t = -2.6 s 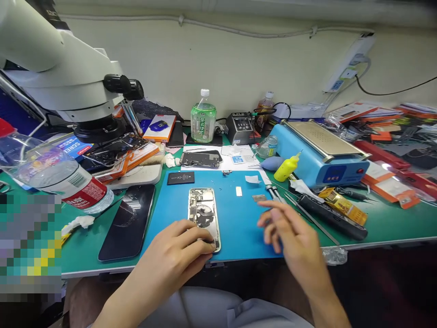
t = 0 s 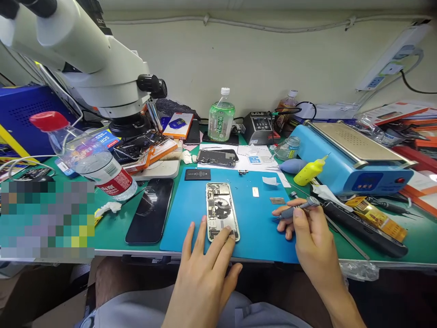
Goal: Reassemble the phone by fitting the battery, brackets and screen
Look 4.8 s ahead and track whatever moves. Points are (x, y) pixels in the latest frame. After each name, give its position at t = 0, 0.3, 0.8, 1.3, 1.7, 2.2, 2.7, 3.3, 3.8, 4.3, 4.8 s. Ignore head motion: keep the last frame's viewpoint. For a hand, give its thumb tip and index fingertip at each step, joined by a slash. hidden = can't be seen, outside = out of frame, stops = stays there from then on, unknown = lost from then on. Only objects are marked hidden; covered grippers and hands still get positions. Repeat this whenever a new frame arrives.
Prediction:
gray precision screwdriver: (295, 210) (295, 210) (294, 211) (289, 211) (290, 212) (292, 209) (248, 175) (249, 180) (257, 180) (250, 211) (240, 215)
left hand: (229, 255)/(236, 236) (230, 259)/(236, 236) (234, 258)/(233, 238) (238, 251)/(237, 238) (238, 248)/(240, 236) (236, 252)/(239, 237) (243, 260)/(239, 239) (237, 257)/(238, 236) (236, 255)/(237, 237) (223, 248)/(236, 238) (230, 243)/(233, 240)
right hand: (295, 205)/(287, 206) (296, 206)/(287, 206) (295, 206)/(288, 207) (287, 211)/(277, 210) (288, 210)/(277, 209) (293, 203)/(287, 203) (247, 171)/(244, 168) (248, 175)/(247, 171) (257, 173)/(260, 166) (248, 204)/(249, 185) (236, 212)/(239, 192)

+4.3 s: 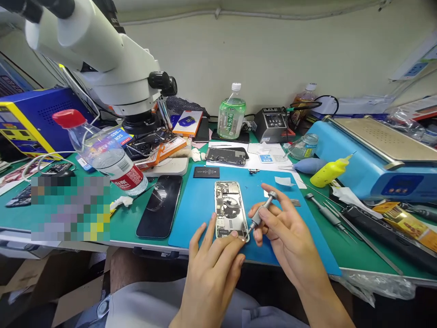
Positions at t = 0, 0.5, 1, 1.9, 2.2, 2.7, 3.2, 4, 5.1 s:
gray precision screwdriver: (261, 212) (250, 216) (251, 215) (251, 216) (251, 216) (271, 209) (262, 214) (254, 218) (251, 215)
right hand: (260, 204)/(260, 185) (246, 212)/(250, 192) (249, 210)/(251, 191) (250, 210)/(251, 191) (250, 210)/(251, 191) (262, 210)/(284, 188) (250, 219)/(269, 195) (255, 218)/(262, 200) (255, 214)/(263, 197)

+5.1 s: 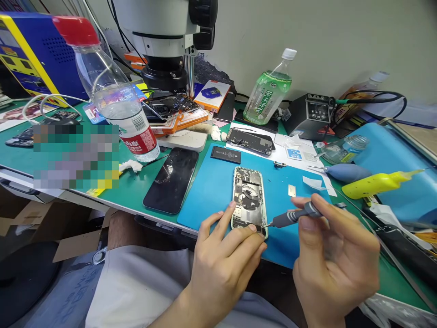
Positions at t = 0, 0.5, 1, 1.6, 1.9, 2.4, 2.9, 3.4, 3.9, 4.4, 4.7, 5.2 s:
gray precision screwdriver: (292, 217) (294, 219) (295, 219) (299, 220) (297, 221) (300, 219) (297, 218) (310, 213) (270, 206) (268, 209) (265, 210) (262, 207)
right hand: (294, 216)/(322, 200) (291, 215)/(321, 201) (293, 217)/(330, 202) (307, 219)/(324, 190) (301, 222)/(321, 193) (305, 220)/(321, 191) (302, 218)/(316, 188) (292, 215)/(343, 189) (259, 213)/(282, 182) (267, 217)/(292, 192) (267, 213)/(289, 192) (267, 211)/(281, 190)

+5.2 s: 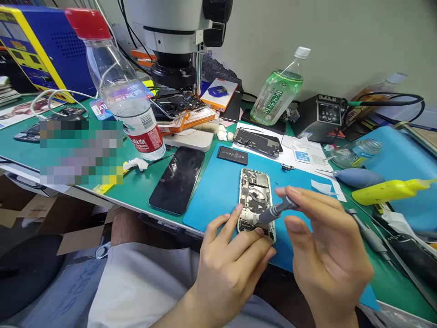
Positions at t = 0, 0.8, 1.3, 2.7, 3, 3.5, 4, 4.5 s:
gray precision screwdriver: (273, 212) (304, 211) (304, 225) (309, 226) (307, 227) (308, 227) (320, 228) (325, 225)
left hand: (265, 245)/(272, 243) (270, 246)/(274, 240) (271, 248)/(275, 246) (263, 245)/(276, 242) (268, 247)/(279, 241) (268, 246)/(277, 240) (269, 251)/(275, 242) (257, 251)/(274, 249)
right hand: (277, 216)/(297, 196) (286, 215)/(337, 189) (310, 221)/(321, 196) (312, 224)/(326, 197) (317, 224)/(326, 197) (314, 224)/(329, 197) (333, 223)/(350, 199) (312, 224)/(360, 206)

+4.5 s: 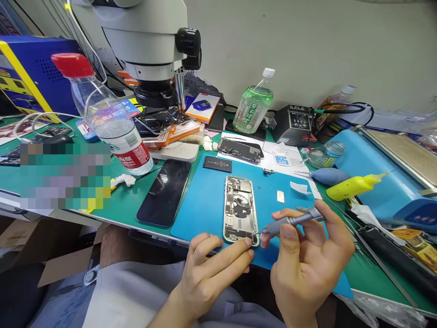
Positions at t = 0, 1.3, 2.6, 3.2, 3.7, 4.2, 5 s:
gray precision screwdriver: (290, 222) (271, 229) (266, 224) (289, 217) (292, 226) (285, 223) (283, 221)
left hand: (240, 253)/(254, 250) (246, 259)/(252, 255) (245, 257)/(253, 254) (256, 254)/(261, 249) (258, 242)/(258, 237) (260, 242)/(258, 238) (255, 242)/(257, 237)
right hand: (281, 223)/(315, 202) (253, 227)/(276, 208) (257, 231)/(283, 212) (296, 212)/(308, 190) (297, 225)/(313, 201) (288, 221)/(303, 198) (287, 219)/(298, 196)

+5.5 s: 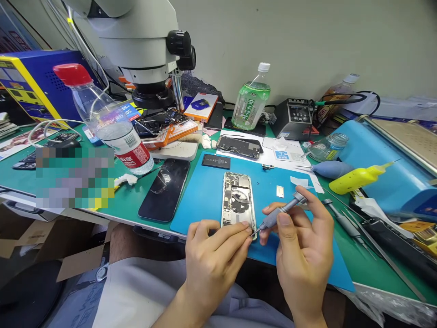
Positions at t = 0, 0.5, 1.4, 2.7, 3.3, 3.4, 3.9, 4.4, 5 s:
gray precision screwdriver: (278, 213) (274, 212) (272, 214) (269, 215) (274, 215) (286, 216) (281, 224) (278, 224) (275, 223)
right hand: (282, 210)/(294, 187) (277, 210)/(290, 188) (274, 212)/(285, 189) (271, 213)/(283, 188) (279, 209)/(292, 187) (287, 212)/(311, 189) (269, 225)/(293, 202) (267, 224)/(289, 201) (264, 222)/(290, 198)

